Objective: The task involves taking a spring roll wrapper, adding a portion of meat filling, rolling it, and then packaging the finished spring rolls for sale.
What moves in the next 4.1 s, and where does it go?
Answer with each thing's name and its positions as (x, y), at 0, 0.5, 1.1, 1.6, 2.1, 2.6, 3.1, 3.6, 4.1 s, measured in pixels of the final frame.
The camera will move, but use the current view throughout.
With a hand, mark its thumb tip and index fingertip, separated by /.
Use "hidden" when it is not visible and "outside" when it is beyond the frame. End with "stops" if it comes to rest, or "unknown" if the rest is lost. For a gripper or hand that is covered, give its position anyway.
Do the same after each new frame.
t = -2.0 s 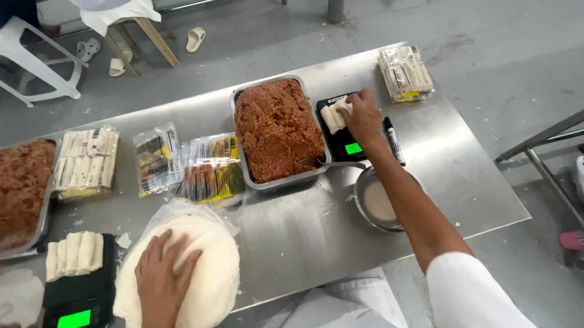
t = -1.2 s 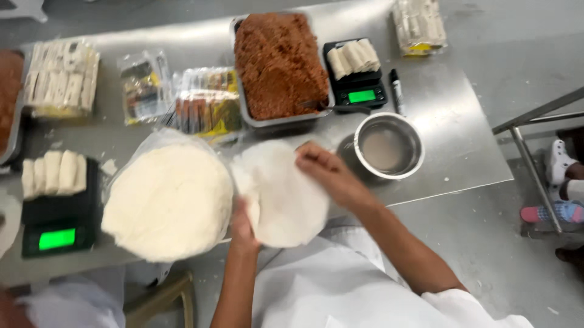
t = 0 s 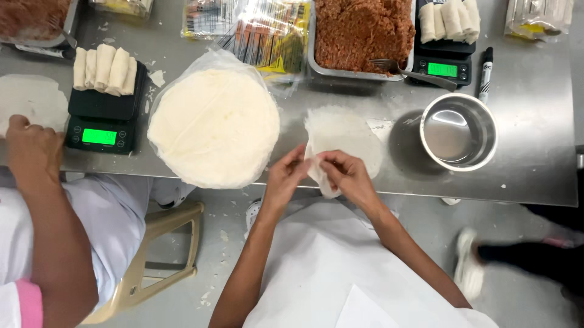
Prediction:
thin white spring roll wrapper: (341, 148) (346, 148) (329, 155) (328, 146) (333, 143) (339, 142) (330, 156) (366, 141) (338, 127)
thin white spring roll wrapper: hidden hidden hidden hidden hidden hidden hidden (180, 82) (197, 99)
left hand: (312, 162)/(304, 146) (303, 159)/(308, 152) (310, 153)/(311, 142) (305, 152)/(319, 124) (314, 155)/(329, 115) (312, 123)/(322, 112) (307, 133)/(319, 121) (169, 73)/(173, 69) (323, 154)/(322, 146)
right hand: (322, 164)/(319, 162) (355, 142)/(345, 131) (349, 143)/(335, 124) (341, 134)/(331, 111) (342, 140)/(330, 114) (368, 123)/(356, 113) (319, 152)/(323, 141) (381, 124)/(379, 138) (421, 102)/(418, 91)

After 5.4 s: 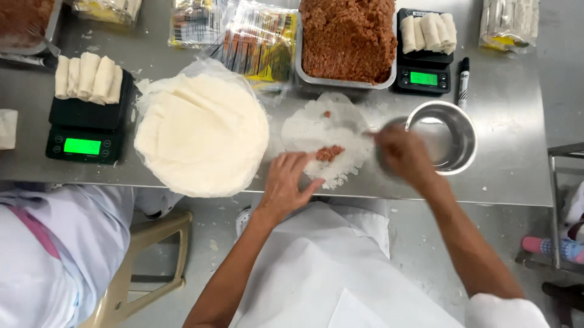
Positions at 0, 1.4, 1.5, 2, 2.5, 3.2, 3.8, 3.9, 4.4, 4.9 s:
metal fork: (367, 133) (385, 77) stops
thin white spring roll wrapper: (326, 141) (337, 131) (334, 127) (317, 128) (329, 147) (327, 146) (328, 143) (329, 143) (326, 133) (327, 111)
left hand: (324, 182)/(316, 154) (328, 139)/(326, 136) (339, 147)/(341, 141) (290, 146)/(292, 138) (333, 163)/(337, 144) (325, 159)/(331, 149) (331, 150)/(327, 146) (328, 149)/(327, 143) (323, 138)/(326, 127) (324, 116)/(334, 89)
right hand: (375, 150)/(370, 147) (347, 144)/(352, 144) (347, 144)/(353, 138) (341, 145)/(330, 136) (420, 143)/(412, 134) (352, 126)/(336, 115) (337, 151)/(332, 146) (338, 146)/(333, 142) (334, 135)/(329, 130) (331, 124)/(325, 97)

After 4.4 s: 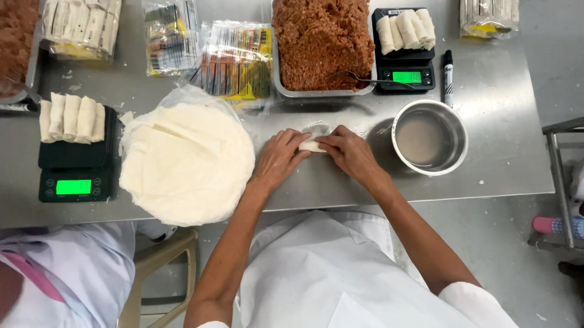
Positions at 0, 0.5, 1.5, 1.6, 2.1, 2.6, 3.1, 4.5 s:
metal fork: (368, 80) (368, 80) (368, 80) (368, 80) (367, 77) (374, 68) (358, 133) (371, 76)
thin white spring roll wrapper: (313, 145) (312, 122) hidden hidden hidden hidden hidden hidden
thin white spring roll wrapper: (171, 136) (171, 136) (300, 196) (314, 197) (317, 165) stops
left hand: (310, 151)/(313, 139) (309, 127)/(316, 100) (265, 151)/(281, 149) (285, 175)/(297, 160) (306, 170)/(304, 154) (317, 189)/(300, 158) (322, 194)/(297, 152) (320, 208)/(313, 206)
right hand: (322, 146)/(317, 142) (318, 135)/(309, 108) (307, 175)/(304, 163) (336, 167)/(332, 161) (373, 84)/(380, 64) (388, 79)/(371, 74) (377, 146)/(364, 134) (350, 153)/(346, 147)

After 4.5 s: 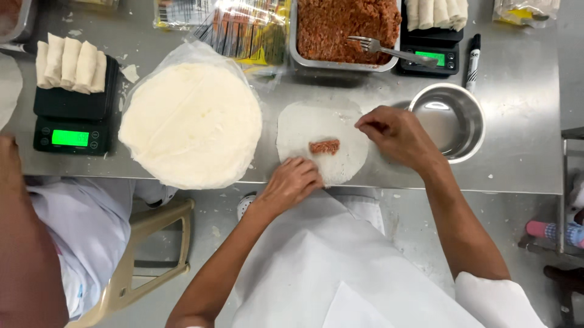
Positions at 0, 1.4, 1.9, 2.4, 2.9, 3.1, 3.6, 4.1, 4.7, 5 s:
thin white spring roll wrapper: (322, 143) (315, 137) (324, 148) (325, 146) (325, 147) (329, 142) (324, 134) (329, 107) outside hidden
left hand: (322, 185)/(316, 183) (294, 150)/(304, 141) (339, 179)/(334, 160) (329, 180)/(332, 145) (327, 147)/(323, 149) (326, 148)/(323, 146) (322, 141)/(324, 133) (328, 109)/(332, 85) (242, 152)/(229, 132) (217, 133)/(184, 105)
right hand: (361, 130)/(357, 124) (337, 158)/(325, 151) (437, 125)/(423, 119) (345, 125)/(323, 117) (332, 157)/(329, 148) (331, 149)/(330, 143) (337, 138)/(330, 132) (328, 122)/(328, 101) outside (346, 82)/(339, 72)

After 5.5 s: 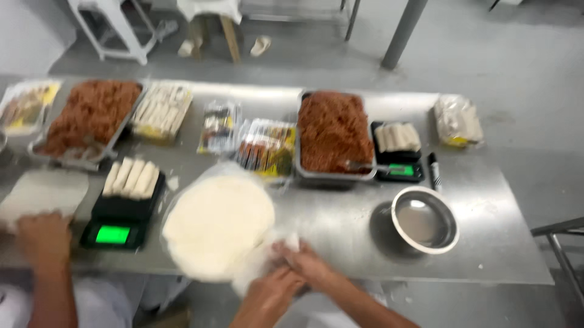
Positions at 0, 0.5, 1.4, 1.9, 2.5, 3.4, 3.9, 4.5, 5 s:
metal fork: (372, 167) (372, 167) (375, 162) (351, 190) (360, 156) (372, 166) stops
thin white spring roll wrapper: (265, 266) (341, 238) (324, 229) (324, 229) (324, 229) (324, 229) (320, 226) (323, 227) (321, 239)
left hand: (294, 287)/(307, 281) (325, 232)/(323, 228) (320, 256)/(316, 241) (319, 252)/(315, 243) (323, 256)/(311, 238) (326, 279)/(325, 267) (328, 251)/(323, 228) (326, 254)/(323, 234) (324, 255)/(330, 247)
right hand: (275, 244)/(277, 251) (338, 239)/(336, 230) (379, 166)/(376, 161) (350, 189)/(355, 195) (361, 156)/(348, 154) (380, 172)/(371, 169) (330, 241)/(324, 241) (349, 240)/(342, 226) (348, 257)/(340, 253)

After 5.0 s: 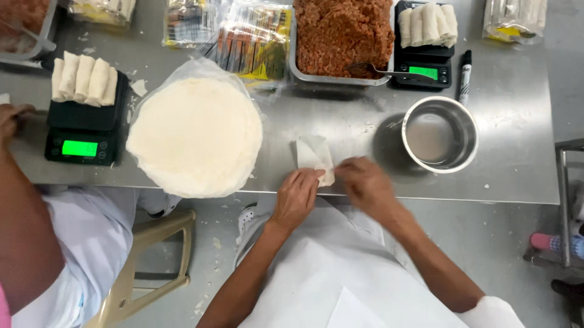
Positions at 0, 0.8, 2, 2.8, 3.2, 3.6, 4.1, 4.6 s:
thin white spring roll wrapper: (315, 161) (315, 163) (311, 147) (443, 16) (450, 18) (450, 18) hidden hidden
left hand: (318, 179)/(325, 171) (315, 185)/(318, 176) (306, 155)/(307, 146) (285, 152)/(259, 119) (232, 165)/(232, 154) (142, 166)/(118, 156) (133, 176)/(124, 152) (191, 159)/(131, 145)
right hand: (344, 181)/(335, 177) (331, 151)/(320, 145) (328, 157)/(309, 144) (420, 49)/(421, 41) (461, 25)/(456, 21) (222, 195)/(203, 161) (203, 179)/(194, 168) (206, 93)/(209, 103)

